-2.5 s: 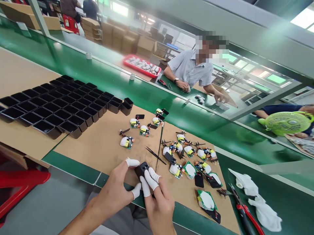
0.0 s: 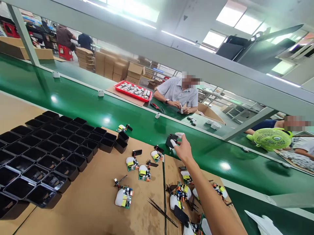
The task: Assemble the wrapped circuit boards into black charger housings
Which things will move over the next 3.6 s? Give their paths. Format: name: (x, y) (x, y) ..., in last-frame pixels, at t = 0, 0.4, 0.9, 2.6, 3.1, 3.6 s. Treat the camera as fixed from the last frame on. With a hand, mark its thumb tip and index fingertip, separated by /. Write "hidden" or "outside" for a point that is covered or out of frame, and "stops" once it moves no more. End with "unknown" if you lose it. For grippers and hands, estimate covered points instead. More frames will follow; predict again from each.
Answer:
assembled black charger: (171, 141) (164, 145) stops
black charger housing: (120, 146) (120, 146) (126, 152) (158, 220) (157, 224) (156, 227)
wrapped circuit board with plug cap: (156, 155) (154, 156) (176, 168) hidden outside (172, 232)
right hand: (170, 138)/(173, 135) (153, 155)/(157, 154) (172, 175)/(169, 166) unknown

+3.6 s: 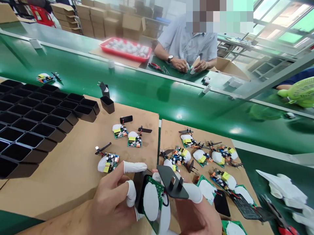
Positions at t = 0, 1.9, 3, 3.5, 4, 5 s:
black charger housing: (141, 193) (141, 195) (140, 192) (141, 187) (135, 200) outside
wrapped circuit board with plug cap: (155, 202) hidden (150, 197) (147, 189) (142, 216) outside
left hand: (139, 190)/(123, 209) (136, 187)/(125, 206) (135, 186)/(126, 207) (134, 183)/(127, 204) (142, 226)/outside unknown

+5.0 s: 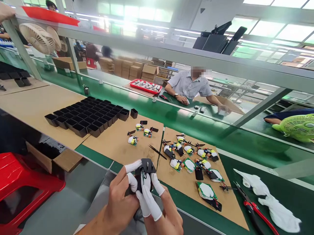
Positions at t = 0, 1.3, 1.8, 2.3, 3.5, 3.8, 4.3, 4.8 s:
black charger housing: (138, 181) (140, 166) (135, 167) (134, 170) (132, 173) (133, 173) (140, 173) (143, 171)
wrapped circuit board with plug cap: (146, 176) (137, 152) (131, 154) (128, 155) (129, 161) (130, 162) (138, 160) (141, 156)
black tweezers: (158, 152) (154, 147) (154, 155) (155, 167) (147, 185) (148, 184) (159, 184) (163, 160)
left hand: (136, 181)/(136, 192) (143, 169)/(138, 162) (137, 171)/(131, 162) (135, 177)/(128, 164) (133, 173)/(125, 167) (134, 174)/(127, 168) (138, 174)/(135, 164) (143, 169)/(139, 164)

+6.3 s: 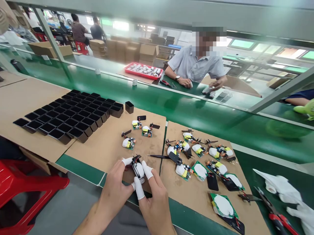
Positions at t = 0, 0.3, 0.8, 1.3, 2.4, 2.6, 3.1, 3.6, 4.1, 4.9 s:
black charger housing: (137, 172) (138, 170) (138, 170) (140, 177) (134, 187) (133, 186) (128, 182) (129, 185) (128, 192) (128, 196)
wrapped circuit board with plug cap: (139, 170) (139, 169) (139, 170) (135, 175) (135, 160) (134, 160) (128, 160) (124, 161) (121, 169) (128, 176)
black tweezers: (159, 157) (159, 157) (159, 157) (159, 157) (159, 157) (159, 157) (156, 165) (158, 203) (158, 205) (153, 213)
left hand: (131, 176)/(134, 166) (132, 176)/(134, 167) (131, 180)/(138, 165) (134, 187)/(134, 164) (126, 194)/(131, 174) (125, 192)/(130, 172) (119, 185)/(125, 168) (126, 196)/(118, 166) (129, 208)/(110, 186) (120, 199)/(120, 189)
right hand: (141, 178)/(137, 167) (141, 177)/(139, 162) (140, 179)/(136, 169) (135, 187)/(144, 166) (146, 196)/(156, 174) (152, 179)/(153, 167) (154, 161)/(148, 161) (152, 200)/(138, 189) (151, 196)/(145, 199) (134, 205)/(136, 205)

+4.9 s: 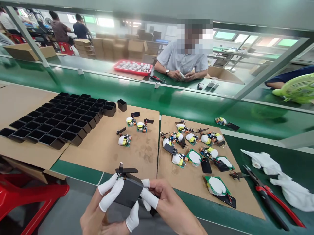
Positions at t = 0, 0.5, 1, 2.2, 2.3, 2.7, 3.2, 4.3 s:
black charger housing: (129, 190) (124, 173) (134, 160) (140, 173) (141, 173) (142, 170) (140, 170) (139, 167)
wrapped circuit board with plug cap: (127, 171) (123, 154) (134, 157) (141, 171) (142, 172) (143, 168) (142, 166) (140, 163)
black tweezers: (153, 201) (159, 183) (156, 154) stops
left hand: (122, 194)/(120, 184) (123, 178)/(119, 164) (130, 170)/(127, 152) (133, 180)/(140, 170) (133, 180)/(140, 171) (133, 181)/(137, 173) (130, 182)/(136, 173) (137, 177)/(133, 173)
right hand: (134, 196)/(138, 197) (146, 178)/(141, 172) (138, 170)/(135, 155) (147, 163)/(141, 153) (146, 163)/(143, 156) (145, 171)/(150, 163) (150, 181)/(140, 174) (142, 173)/(138, 170)

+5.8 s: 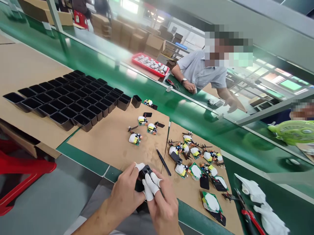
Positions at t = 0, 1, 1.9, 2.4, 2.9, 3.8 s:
black charger housing: (143, 178) (145, 175) (145, 175) (152, 169) (151, 169) (154, 168)
wrapped circuit board with plug cap: (146, 172) (147, 170) (147, 169) (155, 164) (154, 165) (157, 164)
left hand: (140, 182)/(144, 176) (137, 175)/(140, 178) (142, 168)/(145, 174) (137, 162)/(141, 165) (138, 166)/(139, 173) (137, 165)/(139, 171)
right hand: (151, 187)/(145, 183) (151, 186)/(145, 178) (149, 187)/(147, 174) (158, 182)/(153, 173) (158, 178)/(153, 180) (159, 173)/(154, 171)

